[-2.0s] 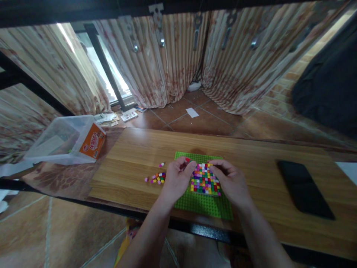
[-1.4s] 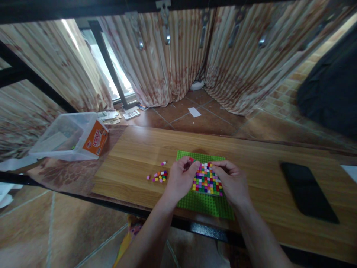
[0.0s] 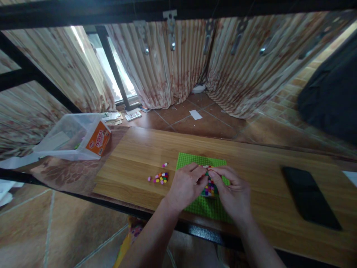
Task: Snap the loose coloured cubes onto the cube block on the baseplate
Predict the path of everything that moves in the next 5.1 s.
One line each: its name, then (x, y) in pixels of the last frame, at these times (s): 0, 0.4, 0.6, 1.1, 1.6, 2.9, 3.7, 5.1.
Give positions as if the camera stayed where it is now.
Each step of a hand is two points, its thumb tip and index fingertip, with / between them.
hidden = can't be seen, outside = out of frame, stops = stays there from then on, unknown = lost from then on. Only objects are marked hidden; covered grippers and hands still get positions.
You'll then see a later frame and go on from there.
red cube: (210, 169) (213, 172) (226, 165) (218, 169) (216, 169) hidden hidden hidden
left hand: (205, 175)/(205, 181) (209, 177)/(209, 182) (209, 174)/(207, 178) (204, 171)/(202, 177) (206, 173)/(203, 179) (207, 174)/(207, 176) (199, 169)/(199, 172) (205, 168)/(206, 171)
right hand: (210, 172)/(207, 173) (216, 171)/(211, 172) (227, 167)/(222, 167) (217, 169)/(215, 168) stops

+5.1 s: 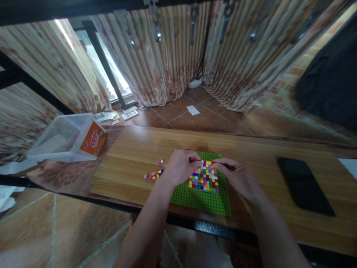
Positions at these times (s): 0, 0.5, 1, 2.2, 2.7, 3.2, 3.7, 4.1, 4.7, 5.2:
pink cube: (161, 162) (161, 162) (161, 162) (161, 162) (161, 162) (161, 162) (162, 162) (183, 158) (188, 160) (192, 162)
left hand: (200, 163)/(202, 166) (201, 164)/(201, 165) (192, 161)/(195, 165) (198, 162)/(203, 166) (197, 161)/(201, 167) (163, 155)/(170, 155) (161, 163)/(164, 166) (181, 159)/(186, 161) (190, 163)/(195, 155) (192, 163)/(197, 157)
right hand: (212, 164)/(211, 164) (212, 165)/(209, 165) (216, 161)/(210, 163) (207, 165)/(204, 165) (208, 164)/(204, 164) (221, 160)/(214, 163) (219, 161)/(215, 163) (218, 159)/(213, 161) (215, 162)/(212, 161) (215, 162)/(211, 162)

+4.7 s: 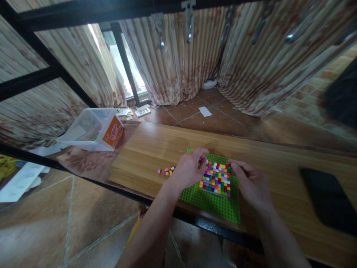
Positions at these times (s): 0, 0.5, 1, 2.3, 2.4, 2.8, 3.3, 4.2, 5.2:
pink cube: (202, 159) (207, 161) (208, 161) (223, 154) (227, 155) (215, 160) (203, 161) hidden hidden
left hand: (204, 162)/(210, 155) (206, 162)/(212, 158) (207, 163)/(214, 156) (207, 165)/(211, 148) (207, 165)/(211, 149) (198, 157)/(204, 149) (201, 163)/(205, 154) (199, 165)/(205, 157) (171, 166)/(174, 160)
right hand: (231, 164)/(226, 163) (231, 164)/(225, 163) (213, 164)/(206, 161) (224, 153)/(221, 155) (228, 154)/(225, 155) (215, 161)/(213, 161) (205, 161)/(202, 163) (231, 157)/(225, 159) (236, 171)/(229, 162)

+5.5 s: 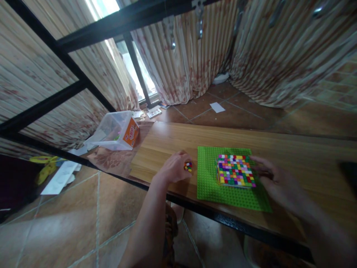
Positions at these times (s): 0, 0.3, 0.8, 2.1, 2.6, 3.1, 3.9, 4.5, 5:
handful of coloured cubes: hidden hidden (185, 155) (216, 163) (210, 161) (205, 159) (208, 163) hidden hidden
purple cube: hidden hidden hidden hidden hidden (240, 154) (226, 157) (219, 159) (220, 159)
left hand: (189, 174)/(192, 167) (189, 168)/(191, 166) (190, 162)/(188, 159) (224, 154)/(228, 150) (228, 162)/(234, 147) (212, 152)/(215, 152) (218, 155)/(221, 158) (216, 158)/(216, 165) (215, 159)/(216, 166)
right hand: (258, 176)/(246, 159) (251, 181)/(243, 156) (247, 182)/(244, 156) (231, 158)/(222, 151) (226, 163)/(222, 159) (239, 157)/(233, 152) (229, 159)/(226, 157) (221, 160)/(219, 158) (221, 160)/(219, 158)

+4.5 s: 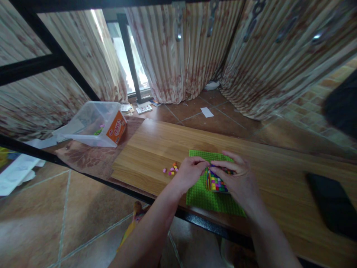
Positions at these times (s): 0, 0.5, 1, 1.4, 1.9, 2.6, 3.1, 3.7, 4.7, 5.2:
white cube: hidden hidden hidden hidden hidden hidden hidden hidden (228, 160) (218, 164)
left hand: (209, 164)/(209, 171) (208, 165)/(208, 173) (208, 164)/(208, 172) (208, 163)/(211, 171) (209, 163)/(210, 170) (208, 163)/(217, 163) (209, 165)/(220, 168) (214, 156)/(218, 151) (209, 156)/(211, 159) (209, 161)/(215, 165)
right hand: (213, 166)/(211, 163) (213, 166)/(211, 163) (214, 163)/(211, 163) (213, 163)/(211, 163) (213, 163)/(211, 162) (216, 159)/(212, 160) (213, 161)/(210, 162) (223, 160)/(216, 157) (228, 160)/(228, 158) (220, 166)/(214, 164)

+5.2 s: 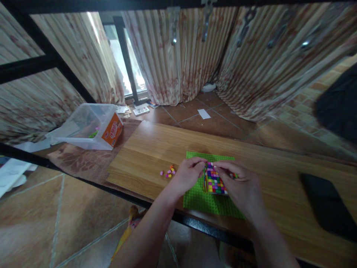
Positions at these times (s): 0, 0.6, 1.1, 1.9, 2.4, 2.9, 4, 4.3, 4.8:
handful of coloured cubes: hidden hidden hidden hidden hidden (193, 162) (200, 171) (194, 168) hidden
red cube: hidden hidden hidden hidden hidden (194, 158) (204, 165) (211, 163) (218, 167)
left hand: (206, 163)/(212, 167) (206, 165)/(214, 166) (206, 165)/(214, 168) (206, 166)/(214, 167) (206, 163)/(212, 169) (186, 145)/(203, 151) (195, 147)/(211, 154) (197, 151)/(206, 155) (206, 162)/(207, 164)
right hand: (216, 168)/(211, 166) (215, 168)/(208, 165) (216, 164)/(215, 162) (216, 163)/(213, 164) (217, 163)/(214, 164) (214, 165)/(209, 163) (207, 167)/(203, 167) (214, 165)/(211, 165) (221, 168)/(216, 168)

